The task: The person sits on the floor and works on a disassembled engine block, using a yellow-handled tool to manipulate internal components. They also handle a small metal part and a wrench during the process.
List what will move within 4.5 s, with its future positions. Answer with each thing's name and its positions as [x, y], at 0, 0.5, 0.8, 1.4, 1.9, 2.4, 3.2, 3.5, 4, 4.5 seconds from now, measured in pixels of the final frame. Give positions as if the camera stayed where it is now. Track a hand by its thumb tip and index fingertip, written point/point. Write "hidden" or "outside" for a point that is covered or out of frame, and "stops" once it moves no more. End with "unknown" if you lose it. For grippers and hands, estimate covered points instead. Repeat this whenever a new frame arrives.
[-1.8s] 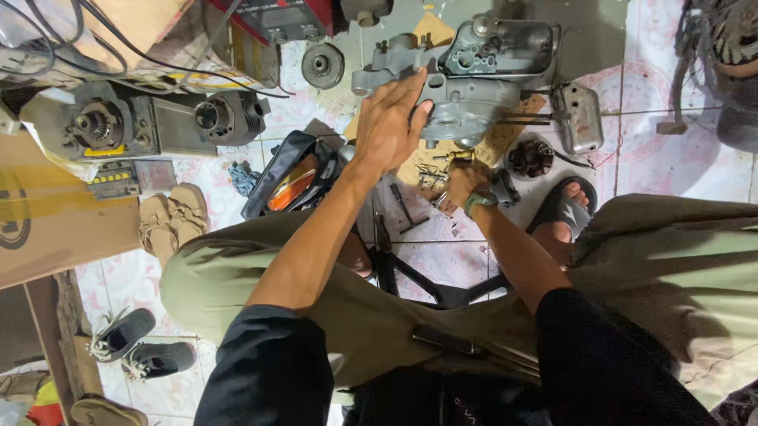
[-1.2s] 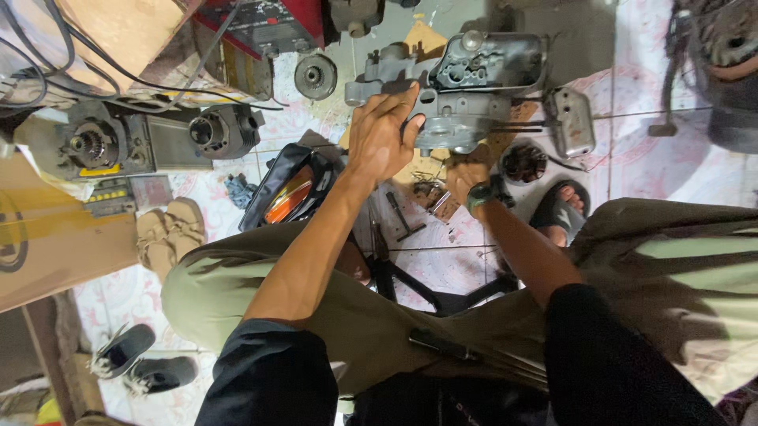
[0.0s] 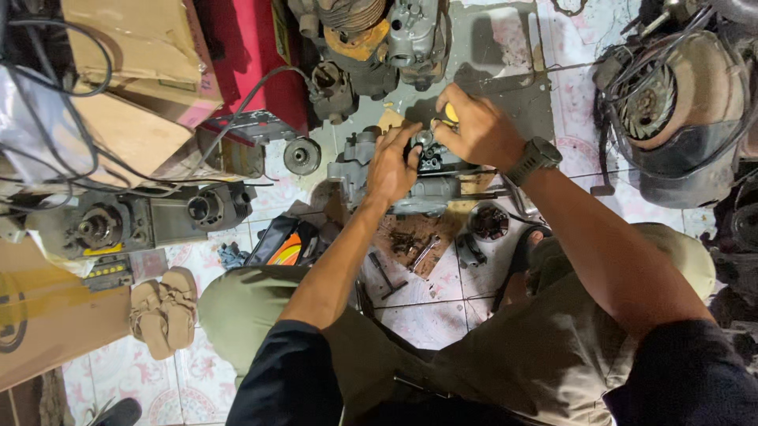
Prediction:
yellow and black handled screwdriver: [450, 115] [439, 108] [438, 111] [437, 111] [437, 109] [433, 108] [435, 117] stops
right hand: [438, 128]/[443, 111] [428, 117]/[435, 104] [428, 121]/[434, 104] [424, 102]/[416, 98] [426, 88]/[417, 112] [425, 105]/[424, 103] [424, 119]/[421, 99] [432, 120]/[421, 97] [428, 123]/[431, 107] [415, 131]/[424, 107]

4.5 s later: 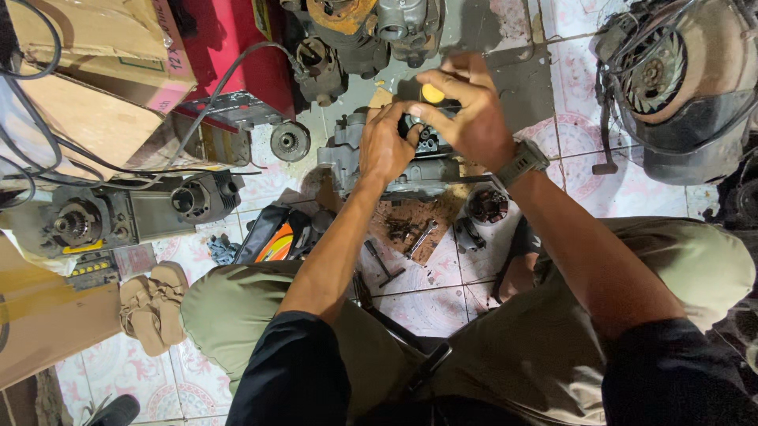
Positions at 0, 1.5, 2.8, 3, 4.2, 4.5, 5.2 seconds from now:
right hand: [408, 108]/[417, 81] [418, 97]/[426, 67] [422, 102]/[426, 66] [422, 103]/[422, 74] [429, 101]/[427, 69] [415, 98]/[418, 76] [421, 100]/[423, 64]

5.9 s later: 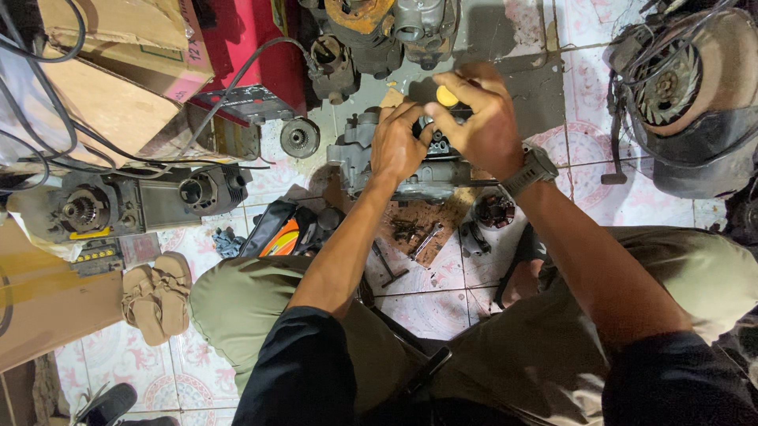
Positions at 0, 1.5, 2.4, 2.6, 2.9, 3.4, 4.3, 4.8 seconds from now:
yellow and black handled screwdriver: [445, 99] [200, 299] [238, 262] [260, 243] [314, 220] [435, 178] [470, 100] [462, 100]
left hand: [429, 127]/[430, 109] [237, 295]/[220, 277] [256, 278]/[258, 262] [275, 259]/[277, 245] [322, 236]/[323, 219] [422, 211]/[425, 198] [424, 132]/[427, 110] [422, 128]/[435, 112]
right hand: [430, 108]/[433, 81] [194, 308]/[171, 284] [212, 295]/[195, 263] [239, 270]/[215, 241] [288, 250]/[271, 219] [419, 197]/[420, 160] [463, 114]/[470, 81] [451, 109]/[456, 81]

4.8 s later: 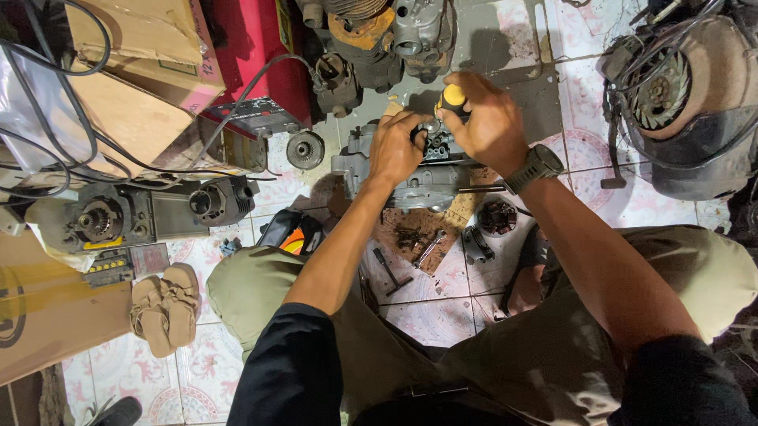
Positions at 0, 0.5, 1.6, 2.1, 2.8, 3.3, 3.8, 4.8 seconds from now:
left hand: [417, 134]/[429, 118] [420, 133]/[428, 120] [427, 128]/[431, 120] [431, 128]/[431, 121] [433, 128]/[431, 119] [437, 136]/[426, 119] stops
right hand: [442, 111]/[445, 85] [426, 105]/[446, 81] [435, 109]/[438, 73] [432, 104]/[433, 79] [443, 110]/[438, 72] [439, 106]/[437, 77] [435, 105]/[438, 71] [437, 108]/[433, 79]

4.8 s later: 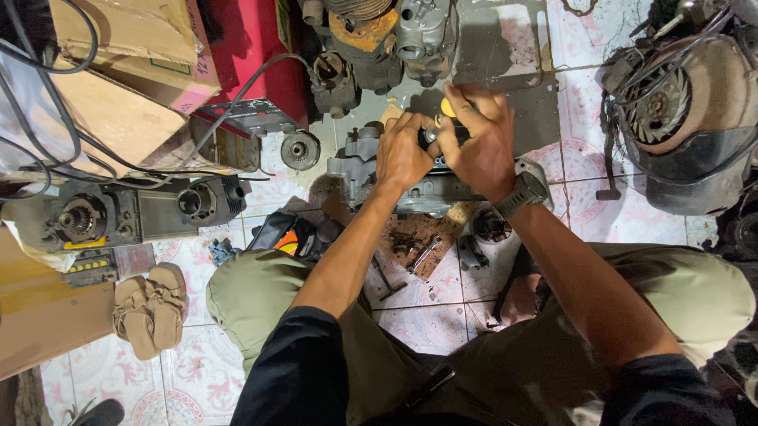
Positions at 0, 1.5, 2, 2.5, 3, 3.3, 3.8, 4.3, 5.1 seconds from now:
right hand: [444, 119]/[442, 89] [450, 112]/[453, 84] [453, 116]/[455, 86] [443, 118]/[452, 91] [457, 114]/[459, 83] [452, 115]/[456, 87] stops

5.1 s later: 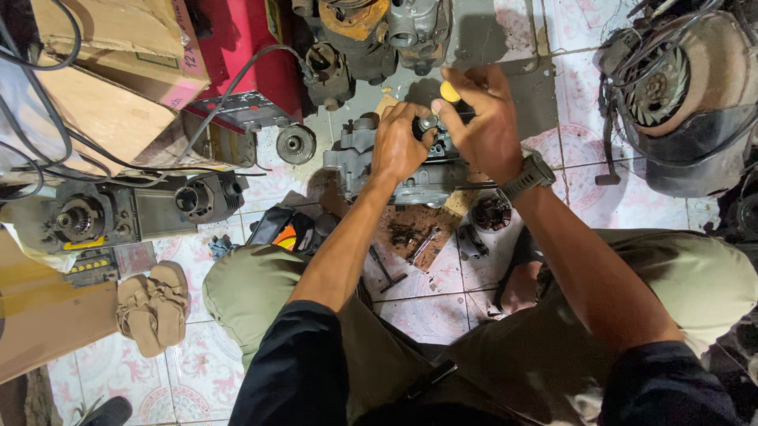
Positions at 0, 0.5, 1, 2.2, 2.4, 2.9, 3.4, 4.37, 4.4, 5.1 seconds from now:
yellow and black handled screwdriver: [449, 96] [450, 95] [450, 97] [449, 95] [447, 98] [449, 99] [445, 100] [454, 86] [457, 85] [461, 139]
left hand: [428, 131]/[426, 117] [428, 132]/[426, 115] [427, 132]/[425, 114] [427, 132]/[426, 113] [428, 131]/[426, 116] [428, 132]/[426, 115] [427, 130]/[425, 113] [434, 129]/[432, 112] [435, 129]/[433, 113] [418, 166]/[422, 157]
right hand: [436, 103]/[445, 73] [444, 103]/[454, 58] [436, 107]/[446, 73] [445, 103]/[445, 60] [436, 106]/[440, 71] [447, 108]/[447, 69] [433, 107]/[439, 78] [448, 94]/[450, 57] [451, 93]/[452, 55] [458, 142]/[464, 108]

